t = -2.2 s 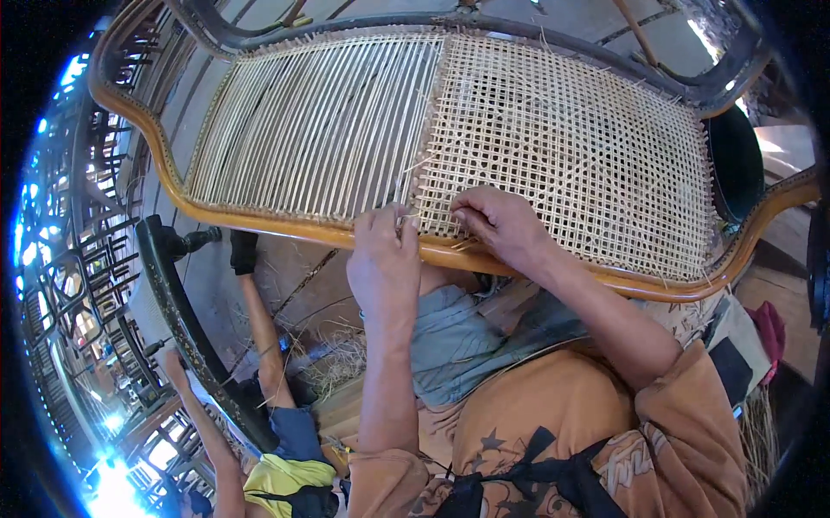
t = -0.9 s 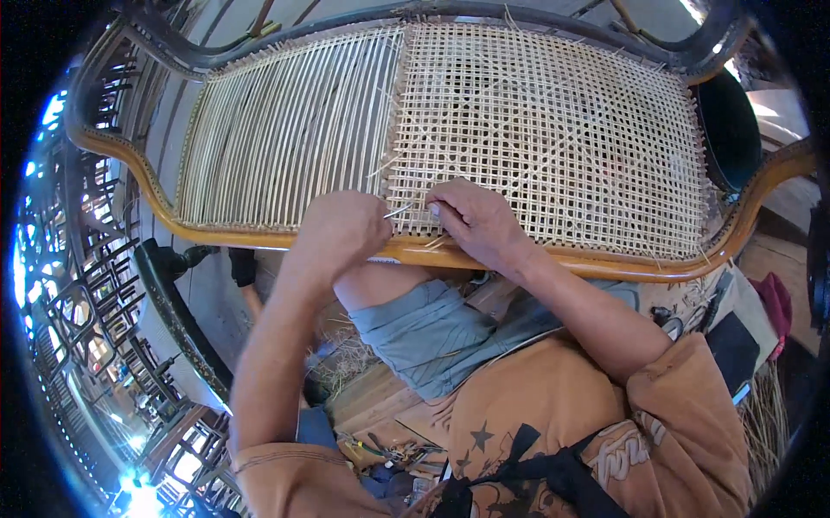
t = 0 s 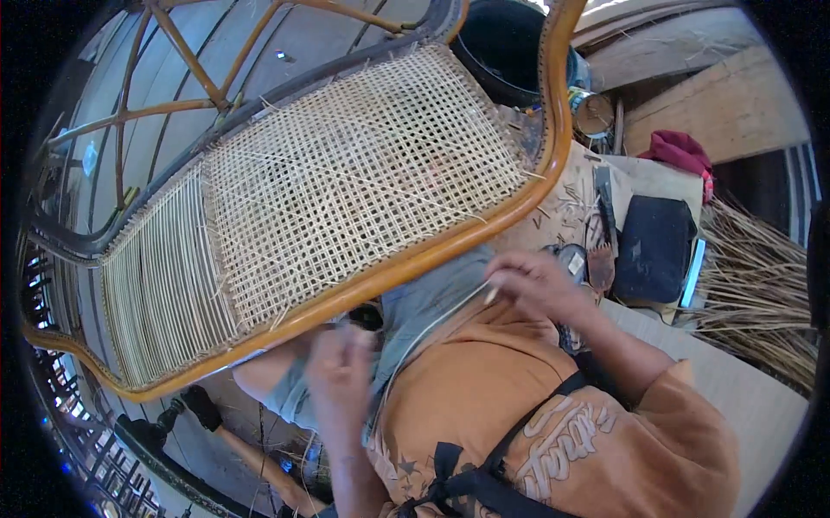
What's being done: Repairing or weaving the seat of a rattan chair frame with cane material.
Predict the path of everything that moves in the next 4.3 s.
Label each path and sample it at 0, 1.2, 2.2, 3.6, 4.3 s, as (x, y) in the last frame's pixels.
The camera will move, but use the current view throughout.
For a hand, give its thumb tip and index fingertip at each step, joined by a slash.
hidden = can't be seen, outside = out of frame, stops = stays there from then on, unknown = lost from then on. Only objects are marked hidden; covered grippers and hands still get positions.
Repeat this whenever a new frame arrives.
small knife with dark wrapped handle: hidden hidden hidden (348, 343) (286, 316)
large black-handled scissors: hidden (571, 289) (320, 340) hidden hidden
left hand: (353, 341)/(347, 338) (242, 327)/(238, 327) (241, 339)/(237, 333) (353, 336)/(360, 322) (266, 343)/(242, 332)
right hand: (496, 278)/(492, 280) (586, 294)/(583, 277) (268, 345)/(303, 356) (541, 282)/(536, 271) (296, 332)/(301, 314)

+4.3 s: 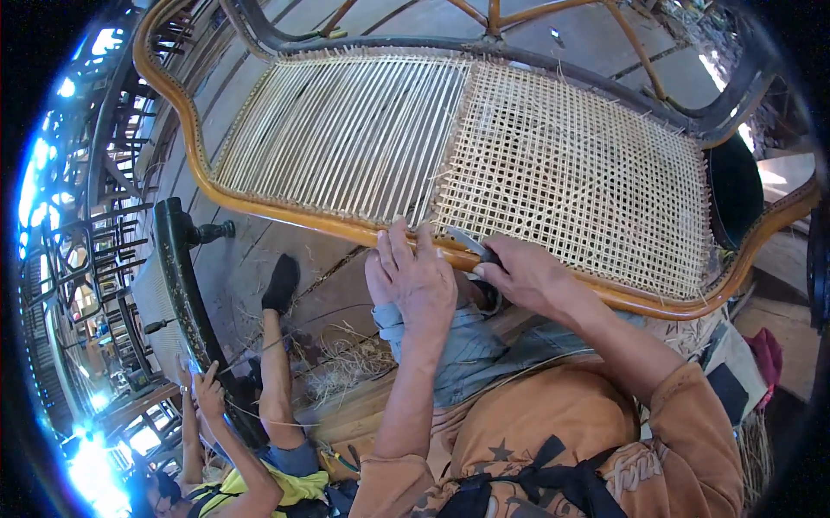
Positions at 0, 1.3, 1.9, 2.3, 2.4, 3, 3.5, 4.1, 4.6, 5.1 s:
small knife with dark wrapped handle: (480, 250) (480, 239) (507, 227) (457, 162) (449, 166) (489, 204) (467, 246) (469, 245) (491, 306) (503, 316)
left hand: (436, 255)/(419, 227) (451, 257)/(429, 228) (449, 255)/(429, 222) (408, 265)/(383, 243) (407, 266)/(384, 244) (419, 241)/(416, 223) (427, 247)/(433, 222) (439, 244)/(445, 218) (493, 304)/(506, 298) (510, 291)/(518, 305)
right hand: (482, 270)/(491, 258) (476, 253)/(486, 246) (497, 229)/(497, 235) (435, 195)/(452, 168) (418, 201)/(433, 173) (485, 223)/(499, 216) (464, 266)/(484, 262) (465, 265)/(485, 267) (498, 326)/(511, 300) (699, 267)/(700, 256)

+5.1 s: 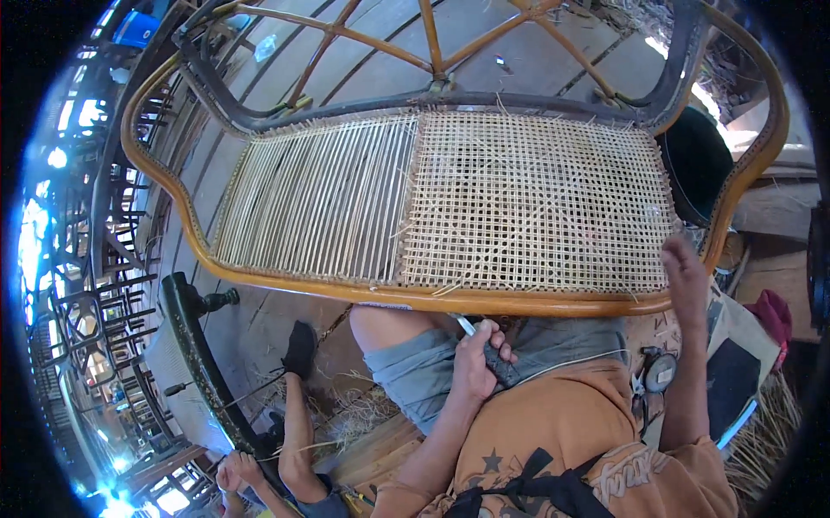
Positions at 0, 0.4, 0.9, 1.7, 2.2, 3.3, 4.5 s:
rattan chair frame with woven cane panel: (410, 194) (410, 194) (410, 194) (408, 190) (377, 177) (316, 170) (316, 170)
small knife with dark wrapped handle: (481, 344) (469, 343) (379, 302) (508, 313) (458, 309) (337, 318) hidden
long thin cane strand: (564, 365) (564, 365) (564, 365) (564, 365) (564, 365) (547, 369) (559, 346)
left hand: (484, 321)/(493, 332) (472, 323)/(483, 331) (395, 291)/(404, 298) (525, 305)/(525, 315) (474, 295)/(478, 301) (354, 313)/(360, 319) (490, 366)/(483, 362)
right hand: (667, 255)/(667, 244) (677, 243)/(674, 239) (593, 279)/(593, 274) (721, 187)/(717, 185) (711, 195)/(710, 200) (597, 367)/(596, 350) (609, 341)/(609, 334)

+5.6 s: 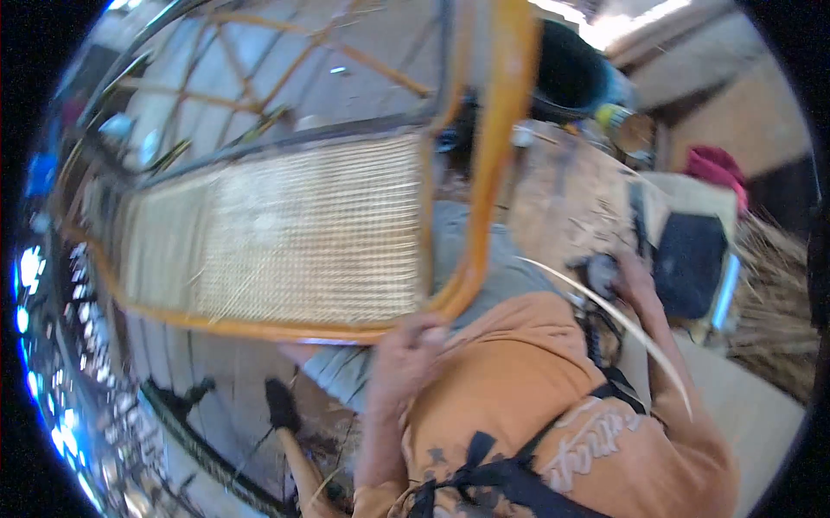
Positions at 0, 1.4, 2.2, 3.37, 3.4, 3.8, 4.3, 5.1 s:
small knife with dark wrapped handle: hidden (415, 312) (369, 351) hidden hidden (280, 422) (362, 370) (380, 351)
round metal disc: (602, 273) (429, 261) (347, 335) (458, 98) (485, 73) (526, 166) (340, 345) (468, 40)
long thin cane strand: (616, 315) (479, 212) (354, 314) (455, 244) (458, 249) (236, 362) (306, 257) hidden
left hand: (439, 332)/(439, 327) (434, 302)/(440, 319) (372, 332)/(380, 343) (429, 364)/(430, 350) (424, 384)/(425, 369) (274, 399)/(277, 395) (365, 351)/(375, 366) (380, 343)/(380, 330)
right hand: (612, 278)/(616, 255) (464, 234)/(469, 224) (381, 297)/(377, 305) (462, 122)/(468, 102) (501, 92)/(506, 75) (547, 174)/(545, 133) (338, 315)/(348, 306) (484, 114)/(480, 91)

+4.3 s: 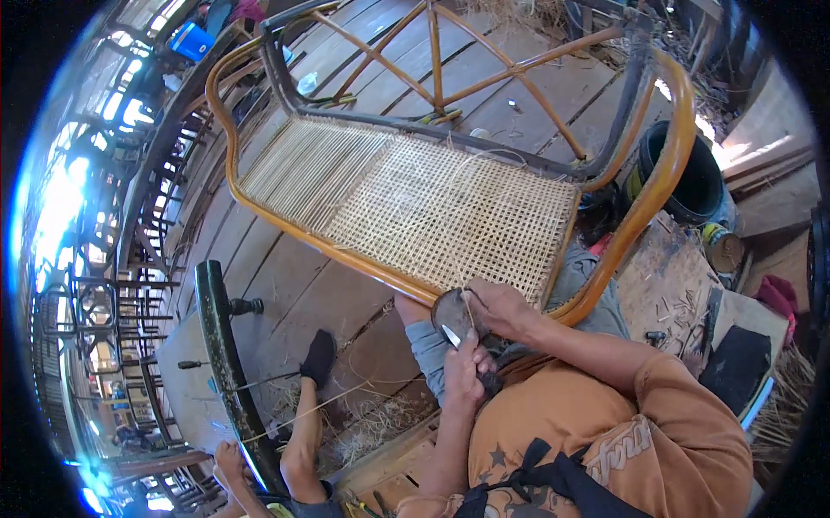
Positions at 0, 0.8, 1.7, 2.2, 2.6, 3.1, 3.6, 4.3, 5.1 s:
small knife with dark wrapped handle: (460, 346) (498, 330) (524, 314) (388, 256) (391, 261) (393, 266) (356, 278) (346, 272) (345, 273)
round metal disc: (458, 315) (654, 135) (665, 374) stops
long thin cane strand: (463, 233) hidden (585, 285) (588, 234) (587, 201) (497, 226) (486, 231) (485, 234) (475, 238)
left hand: (473, 331)/(473, 347) (504, 322)/(506, 313) (533, 311)/(530, 316) (410, 252)/(413, 257) (557, 240)/(551, 247) (399, 269)/(390, 278) (366, 267)/(358, 278) (362, 274)/(357, 282) (361, 275)/(359, 286)
right hand: (469, 290)/(477, 288) (649, 184)/(647, 169) (562, 294)/(557, 297) (719, 204)/(715, 182) (582, 209)/(576, 216) (576, 197)/(577, 200) (578, 200)/(578, 203) (578, 205)/(581, 209) (587, 207)/(591, 212)

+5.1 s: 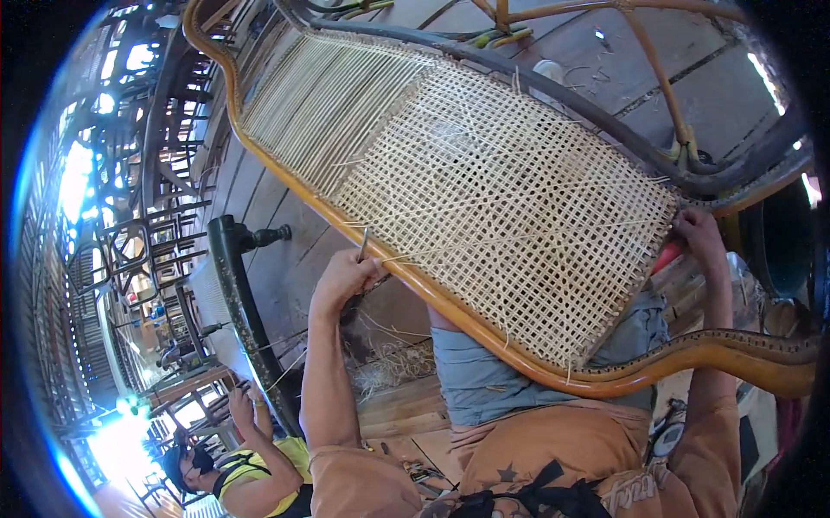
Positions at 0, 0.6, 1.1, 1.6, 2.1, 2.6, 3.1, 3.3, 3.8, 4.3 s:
small knife with dark wrapped handle: (361, 256) (358, 254) (358, 247) (362, 247) (363, 244) (471, 232) (586, 222) (624, 220) (614, 249) (629, 246)
long thin cane strand: (532, 233) (542, 233) (545, 219) (528, 225) (532, 223) (623, 334) hidden hidden hidden (737, 232)
left hand: (381, 261)/(377, 273) (375, 261)/(371, 271) (375, 250)/(368, 262) (380, 253)/(375, 259) (380, 250)/(376, 258) (493, 339)/(480, 338) (620, 235)/(600, 243) (620, 222)/(605, 224) (626, 243)/(615, 239) (641, 243)/(633, 252)
right hand: (676, 219)/(678, 226) (671, 224)/(672, 231) (676, 198)/(679, 201) (678, 204)/(682, 202) (677, 199)/(682, 197) (780, 355)/(780, 340) (769, 331)/(770, 325) (712, 247)/(711, 241) (681, 208)/(678, 207) (680, 214)/(676, 215)

